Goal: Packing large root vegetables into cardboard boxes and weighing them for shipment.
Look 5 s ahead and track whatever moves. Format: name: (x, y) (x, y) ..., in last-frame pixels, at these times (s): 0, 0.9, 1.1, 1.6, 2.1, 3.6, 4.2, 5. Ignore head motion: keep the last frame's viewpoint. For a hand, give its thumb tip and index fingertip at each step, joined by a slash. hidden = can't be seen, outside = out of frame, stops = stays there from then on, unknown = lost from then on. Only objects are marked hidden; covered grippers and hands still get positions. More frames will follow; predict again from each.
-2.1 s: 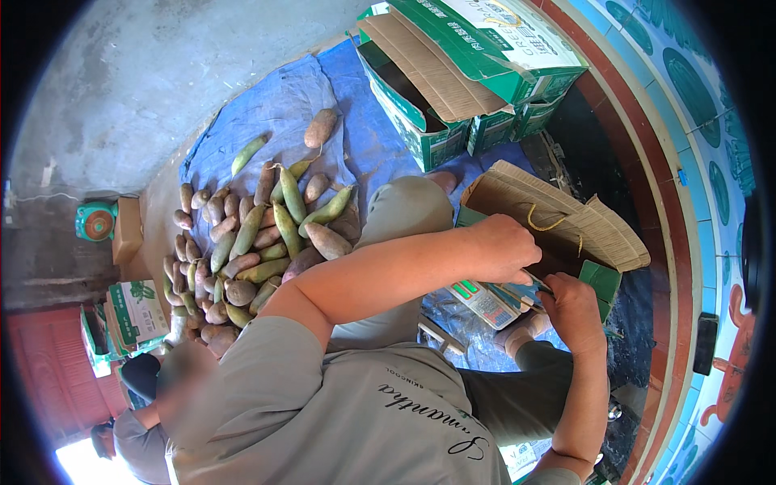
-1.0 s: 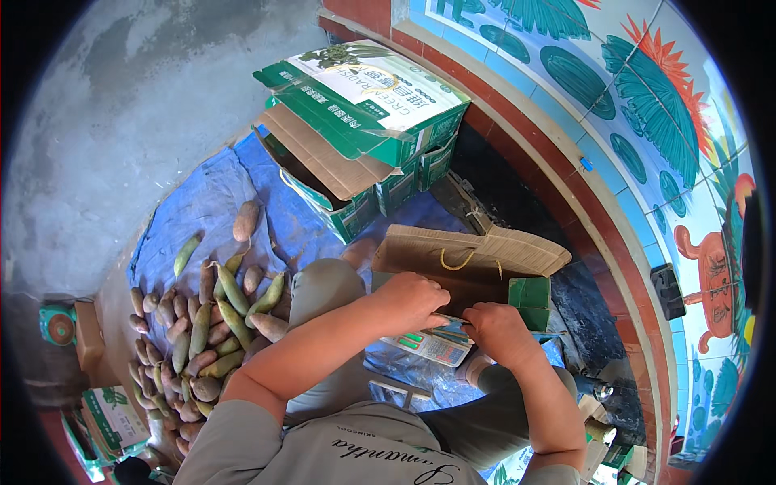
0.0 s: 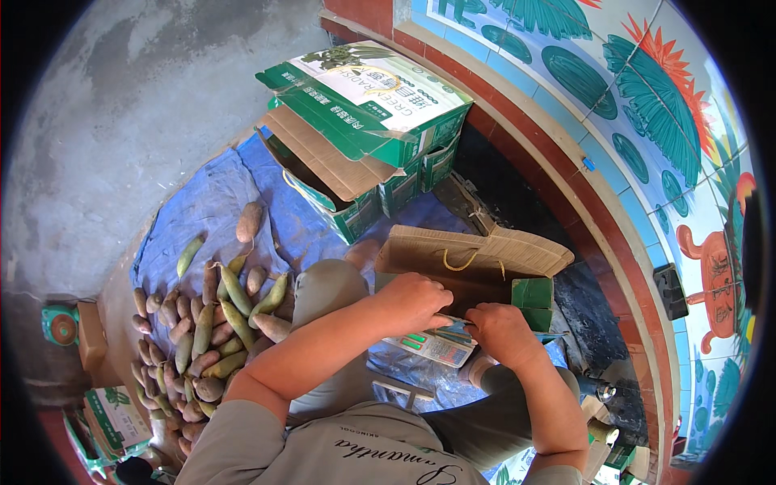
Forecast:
open green cardboard box: (473, 285) (473, 284) (473, 284) (472, 284) (456, 288) (455, 286) (475, 298) (473, 291)
green radish with long root: hidden hidden hidden hidden hidden (247, 302) (481, 241) hidden
left hand: (446, 326)/(439, 308) (446, 327)/(439, 308) (447, 326)/(438, 308) (447, 326)/(439, 308) (375, 271)/(370, 253) (262, 326)/(233, 303) (469, 285)/(474, 232) (436, 272)/(438, 257)
right hand: (471, 331)/(474, 324) (471, 332)/(474, 324) (471, 330)/(474, 324) (473, 331)/(476, 325) (484, 321)/(485, 311) (477, 317)/(481, 307) (467, 327)/(472, 321) (470, 323)/(474, 320)

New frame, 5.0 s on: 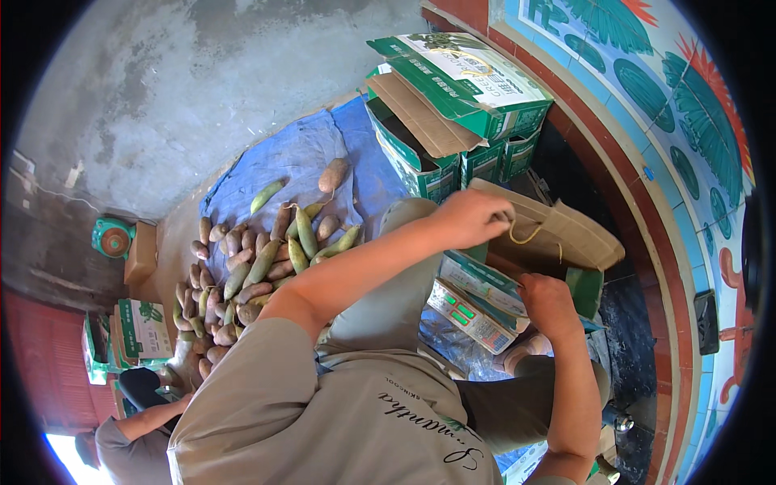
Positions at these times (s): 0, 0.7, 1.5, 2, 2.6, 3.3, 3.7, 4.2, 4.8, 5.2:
long green radish: hidden (333, 337) (332, 322) (331, 312) (360, 179) (532, 247) hidden hidden hidden hidden
left hand: (503, 230)/(506, 218) (334, 329)/(335, 315) (347, 347)/(351, 339) (334, 305)/(326, 292) (341, 172)/(340, 170) (538, 215)/(525, 211) (530, 236)/(522, 233) (371, 195)/(370, 194) (335, 354)/(335, 346) unknown

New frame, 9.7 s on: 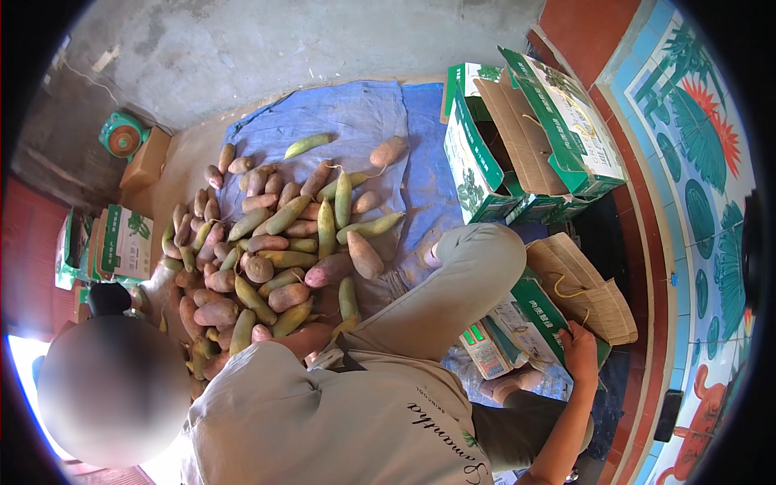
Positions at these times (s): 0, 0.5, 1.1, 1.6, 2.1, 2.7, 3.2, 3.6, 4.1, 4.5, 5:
long brown root vegetable: hidden (334, 267) (474, 198) (571, 273) (565, 279) (547, 295) stops
reddish-brown root vegetable: (289, 297) (289, 297) hidden hidden hidden hidden (293, 291) (289, 295) (287, 298) (289, 297) (334, 274)
left hand: (321, 350)/(324, 336) (338, 302)/(335, 276) (477, 226)/(458, 187) (572, 292)/(580, 253) (569, 283)/(585, 261) (371, 246)/(369, 237) (307, 287)/(299, 270) (305, 296)/(298, 284) (306, 300)/(303, 289) (307, 303)/(305, 286) (343, 287)/(329, 266)

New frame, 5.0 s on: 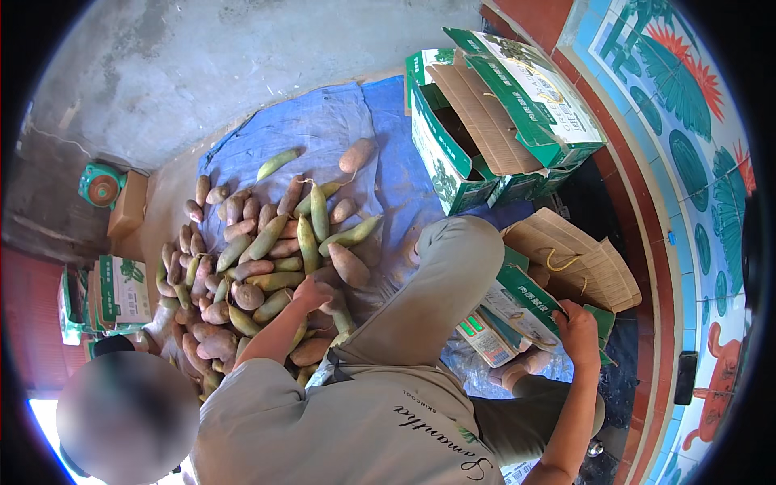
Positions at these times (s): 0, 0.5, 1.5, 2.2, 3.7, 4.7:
open green cardboard box: (553, 284) (560, 289) (561, 303) (546, 300) (541, 302) (553, 292)
reddish-brown root vegetable: (323, 289) (361, 224) (539, 288) stops
left hand: (333, 300)/(317, 282) (362, 230)/(343, 218) (555, 254)/(556, 222) (497, 185)/(504, 174) (500, 191)/(504, 183) (517, 223)/(519, 212)
right hand: (560, 315)/(561, 308) (551, 325)/(554, 320) (547, 327)/(546, 325) (548, 324)/(550, 315) stops

